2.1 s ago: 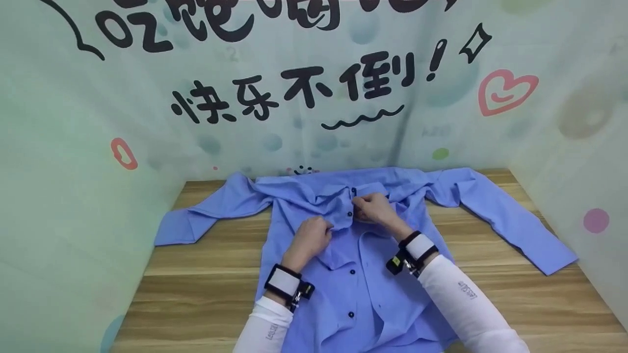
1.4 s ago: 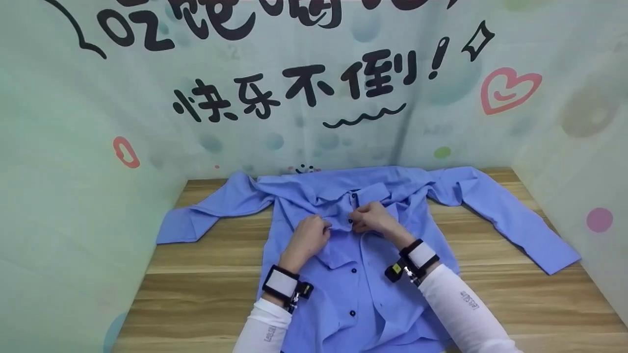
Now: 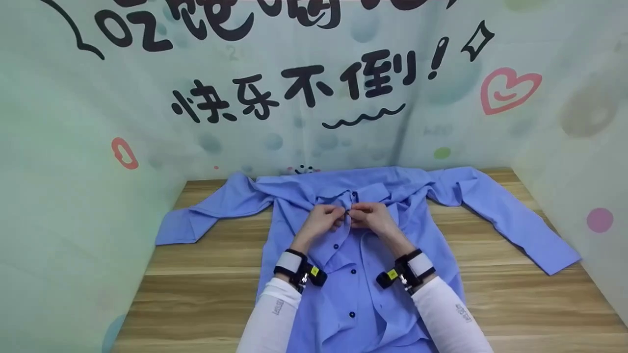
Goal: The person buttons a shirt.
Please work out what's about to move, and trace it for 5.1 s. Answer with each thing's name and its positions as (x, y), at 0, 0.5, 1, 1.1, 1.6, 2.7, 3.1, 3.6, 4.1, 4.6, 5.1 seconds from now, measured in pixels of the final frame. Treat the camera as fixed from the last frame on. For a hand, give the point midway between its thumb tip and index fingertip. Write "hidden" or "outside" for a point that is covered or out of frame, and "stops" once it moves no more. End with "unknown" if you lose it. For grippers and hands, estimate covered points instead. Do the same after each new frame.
left hand: (343, 205) (345, 206) (343, 207) (343, 207) (341, 205) (343, 204) (339, 204) (332, 205) (328, 206) (329, 208) (342, 200)
right hand: (348, 203) (348, 204) (355, 198) (357, 199) (355, 215) (360, 203) (363, 204) (357, 204) (346, 217) (345, 208) (343, 200)

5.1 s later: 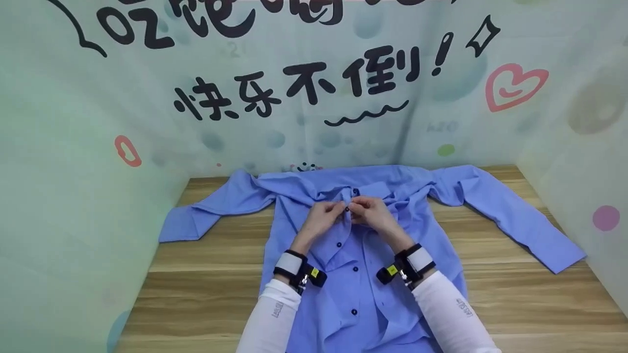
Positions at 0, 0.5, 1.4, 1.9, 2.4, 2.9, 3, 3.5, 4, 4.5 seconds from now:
right hand: (345, 198) (346, 197) (362, 214) (366, 198) (358, 199) (355, 199) stops

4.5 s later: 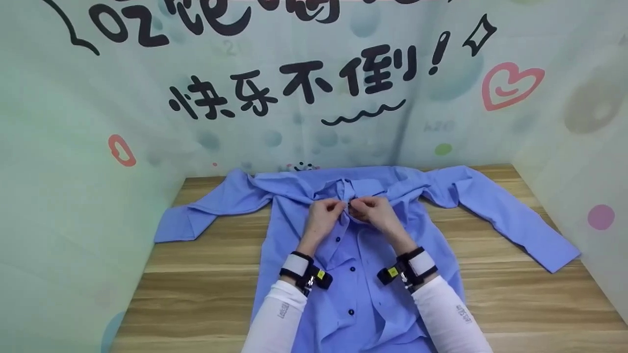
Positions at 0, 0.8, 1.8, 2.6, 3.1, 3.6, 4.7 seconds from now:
left hand: (344, 196) (344, 202) (328, 234) (326, 237) (309, 259) (289, 259) (334, 224)
right hand: (349, 195) (348, 202) (359, 217) (351, 201) (351, 202) (351, 200) (378, 210)

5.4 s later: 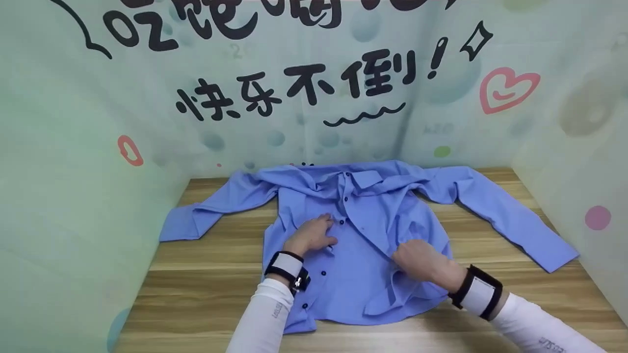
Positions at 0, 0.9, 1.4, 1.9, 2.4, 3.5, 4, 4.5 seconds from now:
left hand: (334, 224) (331, 233) (327, 217) (327, 223) (332, 237) (330, 220) (331, 212) (337, 212)

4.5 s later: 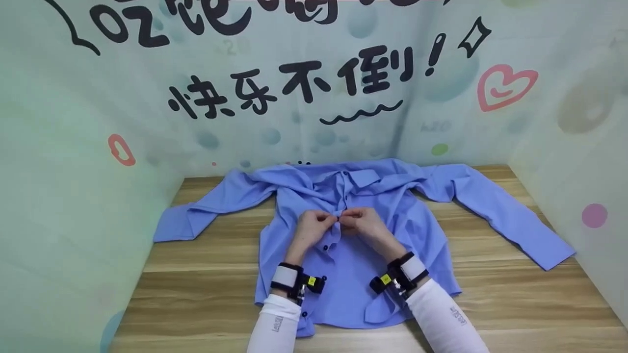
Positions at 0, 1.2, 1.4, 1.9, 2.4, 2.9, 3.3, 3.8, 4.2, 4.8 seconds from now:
right hand: (339, 210) (359, 220) (359, 217) (353, 207) (343, 209) (341, 208) (342, 209) (340, 208) (340, 209) (346, 207)

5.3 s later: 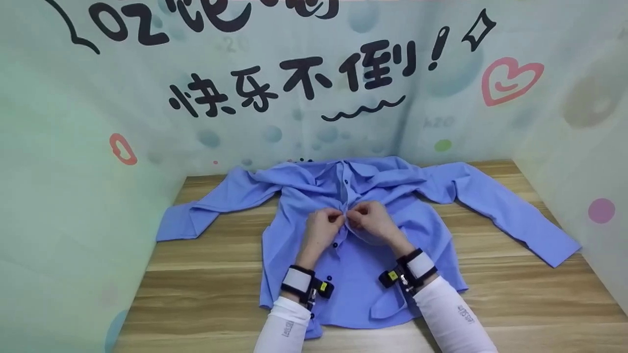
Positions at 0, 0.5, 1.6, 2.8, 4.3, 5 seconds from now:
left hand: (342, 208) (342, 207) (344, 217) (333, 252) (319, 242) (321, 246)
right hand: (346, 208) (346, 207) (357, 210) (352, 215) (350, 223) (340, 227)

